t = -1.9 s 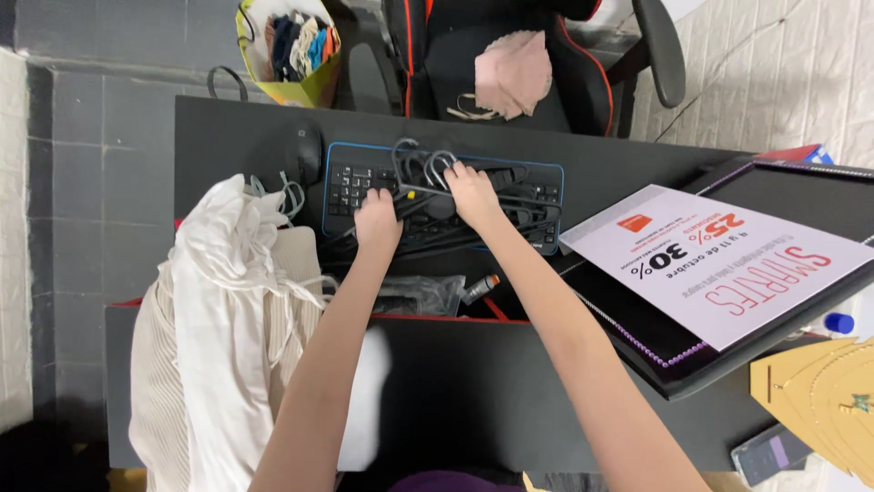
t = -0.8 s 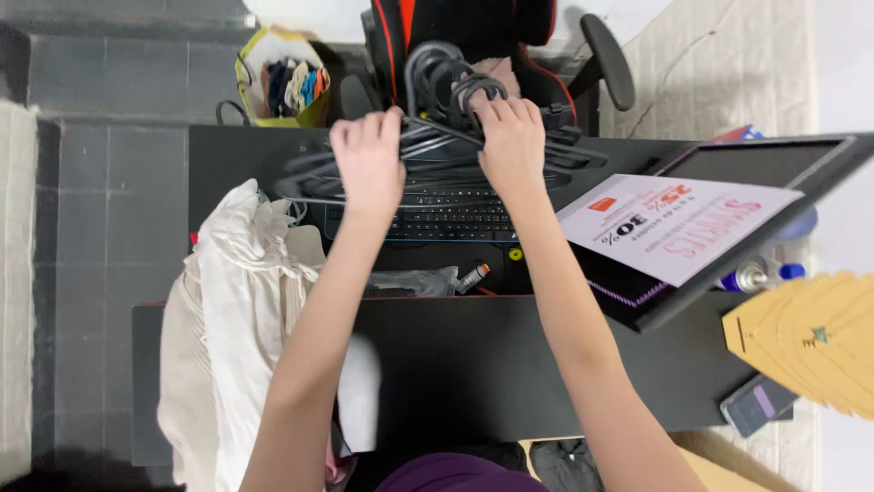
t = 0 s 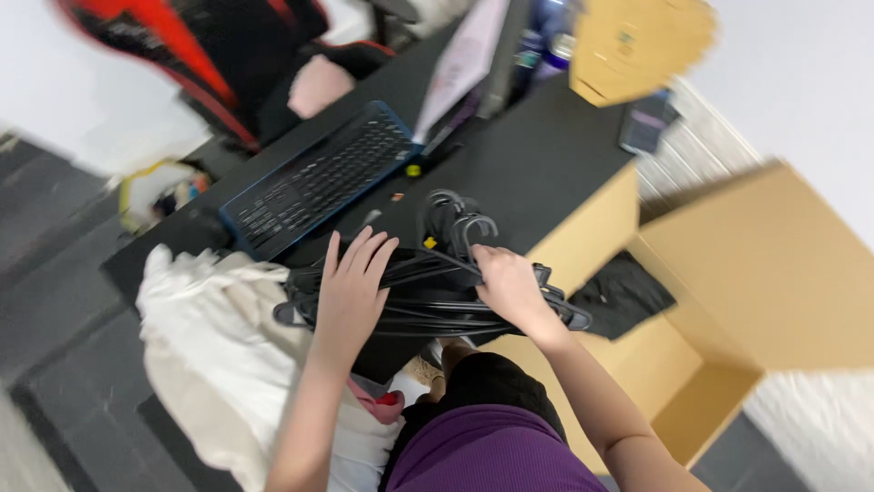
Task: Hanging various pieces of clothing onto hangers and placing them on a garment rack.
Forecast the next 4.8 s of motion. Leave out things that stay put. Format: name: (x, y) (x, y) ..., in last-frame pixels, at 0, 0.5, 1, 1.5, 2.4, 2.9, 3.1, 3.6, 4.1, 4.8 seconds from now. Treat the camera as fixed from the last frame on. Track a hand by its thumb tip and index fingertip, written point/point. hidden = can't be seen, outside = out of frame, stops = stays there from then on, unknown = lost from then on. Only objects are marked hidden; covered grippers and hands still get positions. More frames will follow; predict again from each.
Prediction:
bunch of black hangers: (434, 290) (544, 263) (563, 209) (547, 186) (546, 157) stops
single black hanger: hidden hidden hidden hidden hidden (567, 147) (570, 154) (503, 245) (416, 380) (262, 311)
white blouse: (246, 355) (246, 355) (246, 355) (246, 355) (246, 355) (246, 355) (246, 355) (246, 355) (297, 355) (289, 310)
left hand: (386, 282)/(396, 240) (513, 297)/(499, 256) (581, 241)/(542, 220) (526, 202)/(513, 188) (516, 182)/(503, 166) (526, 172)/(529, 166) (521, 190)/(525, 178) (396, 338)/(371, 322) (270, 461)/(273, 453) (373, 443)/(353, 418)
right hand: (484, 280)/(476, 259) (584, 285)/(585, 279) (568, 235)/(570, 232) (543, 208)/(551, 207) (559, 206)/(559, 197) (589, 197)/(583, 204) (602, 207)/(596, 183) (533, 246)/(503, 233) (404, 392)/(391, 380) (232, 372)/(253, 318)

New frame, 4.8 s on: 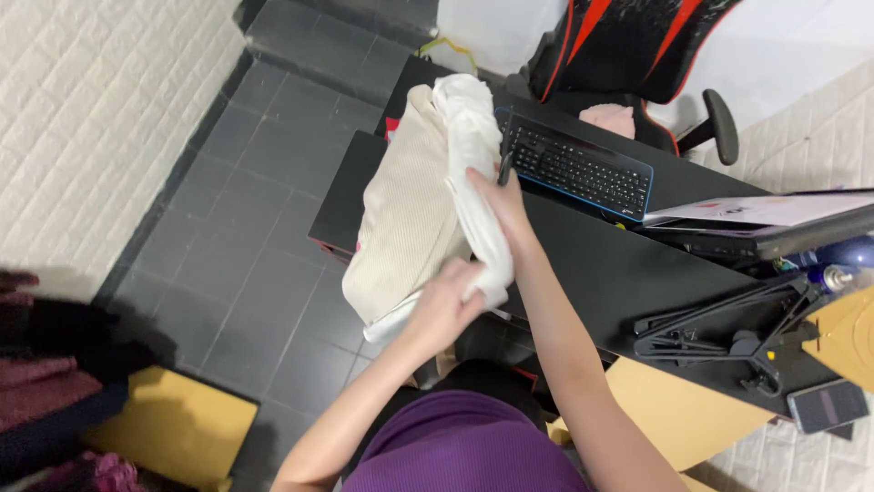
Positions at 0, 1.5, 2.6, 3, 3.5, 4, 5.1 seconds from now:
single black hanger: (508, 164) outside outside outside outside outside outside
white blouse: (475, 191) (242, 450) outside outside outside outside outside
left hand: (483, 296)/(489, 271) outside outside outside outside outside outside
right hand: (460, 167)/(487, 163) outside outside outside outside outside outside

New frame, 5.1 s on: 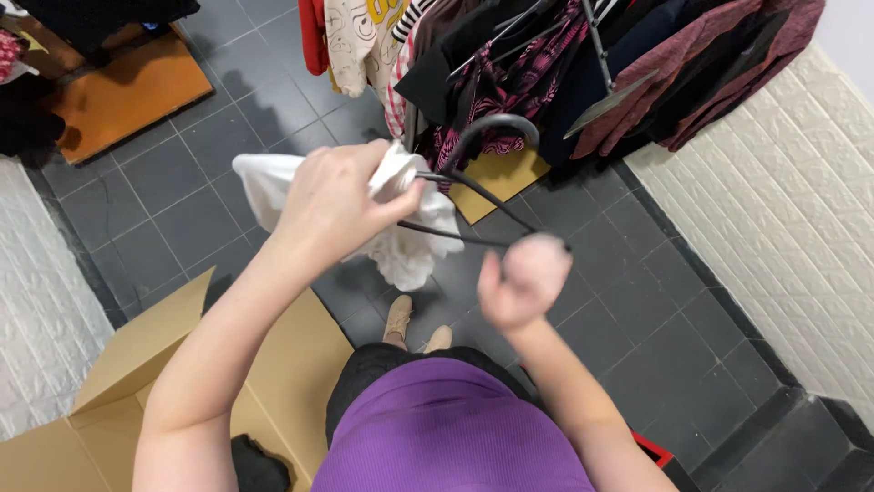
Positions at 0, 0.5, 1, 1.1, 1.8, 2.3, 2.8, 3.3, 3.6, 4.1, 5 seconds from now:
single black hanger: (437, 205) (450, 239) (328, 219) (318, 231) (323, 228) (353, 199) (332, 180) (345, 195) (352, 194) (360, 201) (345, 191)
white blouse: (396, 219) (387, 256) (394, 238) (398, 233) (339, 237) (369, 236) (369, 216) (361, 230) (371, 224) (384, 235) (364, 227)
left hand: (423, 189)/(379, 188) (418, 216)/(385, 218) (299, 235)/(273, 245) (287, 243)/(264, 262) (307, 255)/(280, 253) (234, 247)/(232, 245) (239, 231)/(225, 244) (250, 237)/(239, 250) (263, 240)/(249, 261) (268, 245)/(258, 262) (250, 236)/(236, 260)
right hand: (491, 252)/(501, 274) (424, 234)/(420, 235) (516, 190)/(520, 148) (531, 198)/(546, 164) (428, 213)/(446, 192) (475, 181)/(496, 179) (558, 117)/(550, 94) (500, 153)/(497, 144) (508, 147)/(511, 141) (521, 153)/(508, 147) (504, 173)/(494, 162)

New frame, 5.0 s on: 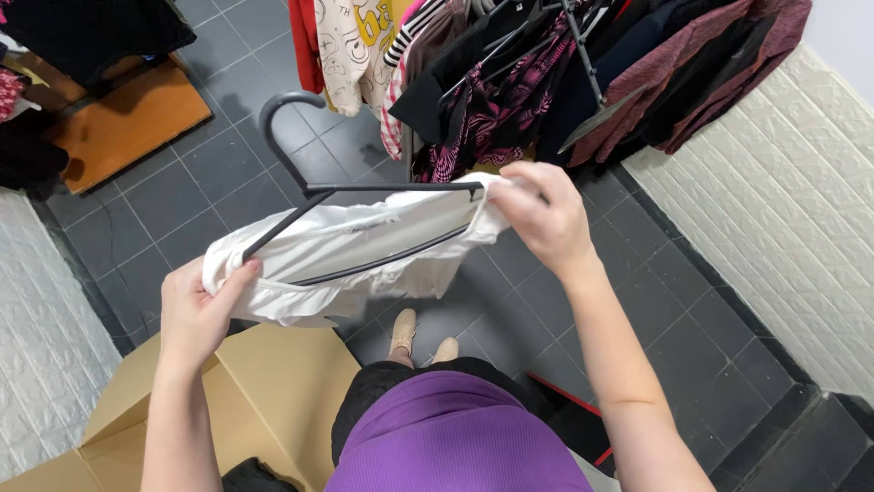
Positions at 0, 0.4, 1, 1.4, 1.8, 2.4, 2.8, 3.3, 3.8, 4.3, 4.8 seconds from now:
single black hanger: (341, 219) (345, 217) (348, 222) (350, 227) (344, 228) (343, 221) (406, 208) (427, 218) (450, 221) (464, 219) (461, 220)
white blouse: (362, 253) (365, 251) (365, 261) (366, 266) (364, 266) (366, 261) (394, 255) (414, 250) (419, 259) stops
left hand: (250, 266)/(237, 290) (259, 265)/(230, 297) (260, 265)/(232, 296) (268, 274)/(247, 302) (263, 277)/(242, 305) (264, 260)/(242, 279) (310, 245)/(289, 245) (308, 242)/(299, 230) (313, 227)/(317, 216) (325, 234)/(321, 222) (331, 212)/(307, 199)
right hand: (499, 194)/(488, 184) (510, 173)/(496, 174) (498, 192)/(499, 188) (497, 199)/(496, 200) (495, 203)/(491, 195) (489, 211)/(492, 194) (408, 218)/(410, 168) (416, 181)/(421, 195) (438, 186)/(438, 200) (457, 178)/(454, 192) (451, 186)/(450, 195)

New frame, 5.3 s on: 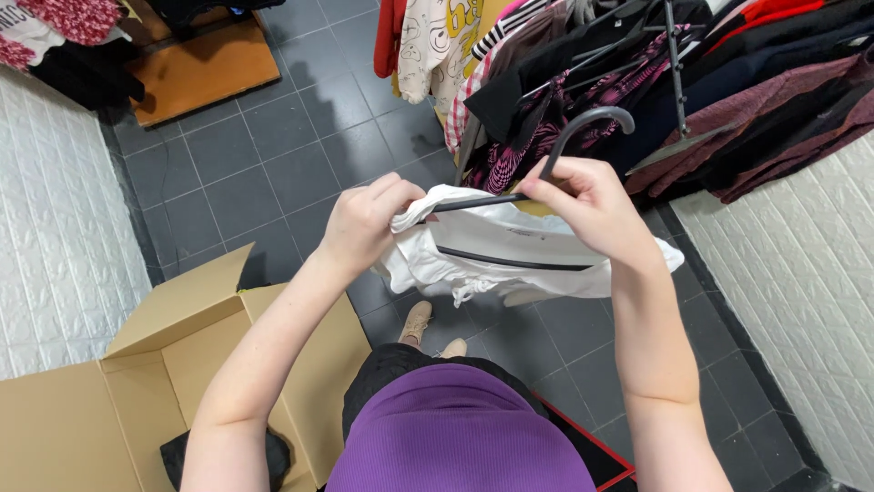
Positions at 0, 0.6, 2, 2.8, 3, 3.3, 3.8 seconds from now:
single black hanger: (526, 221) (471, 245) (502, 173) (545, 145) (560, 143) (565, 127) (576, 97)
white blouse: (505, 253) (480, 266) (504, 182) (556, 150) (571, 145) (574, 130) (583, 107)
left hand: (430, 201)/(424, 202) (451, 257)/(442, 255) (492, 159)/(501, 162) (542, 121)/(548, 123) (560, 114)/(562, 117) (575, 102)/(575, 106) (576, 79)/(580, 78)
right hand: (519, 183)/(517, 195) (458, 251)/(468, 245) (590, 88)/(583, 81) outside outside outside outside

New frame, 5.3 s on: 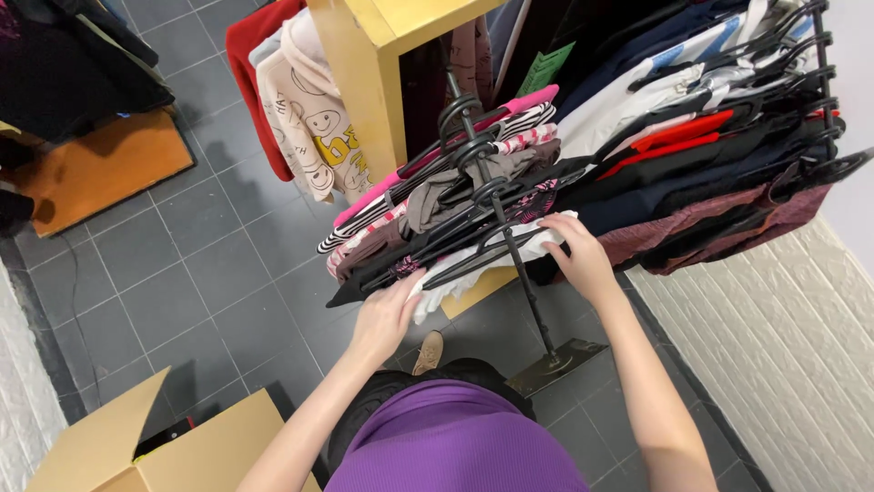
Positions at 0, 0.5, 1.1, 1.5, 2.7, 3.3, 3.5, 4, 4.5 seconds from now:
left hand: (418, 297)/(425, 272) (378, 328)/(378, 321) (387, 356)/(391, 359) (374, 436)/(373, 442) outside outside outside outside outside
right hand: (543, 243)/(539, 226) (588, 272)/(581, 250) outside outside outside outside outside outside outside

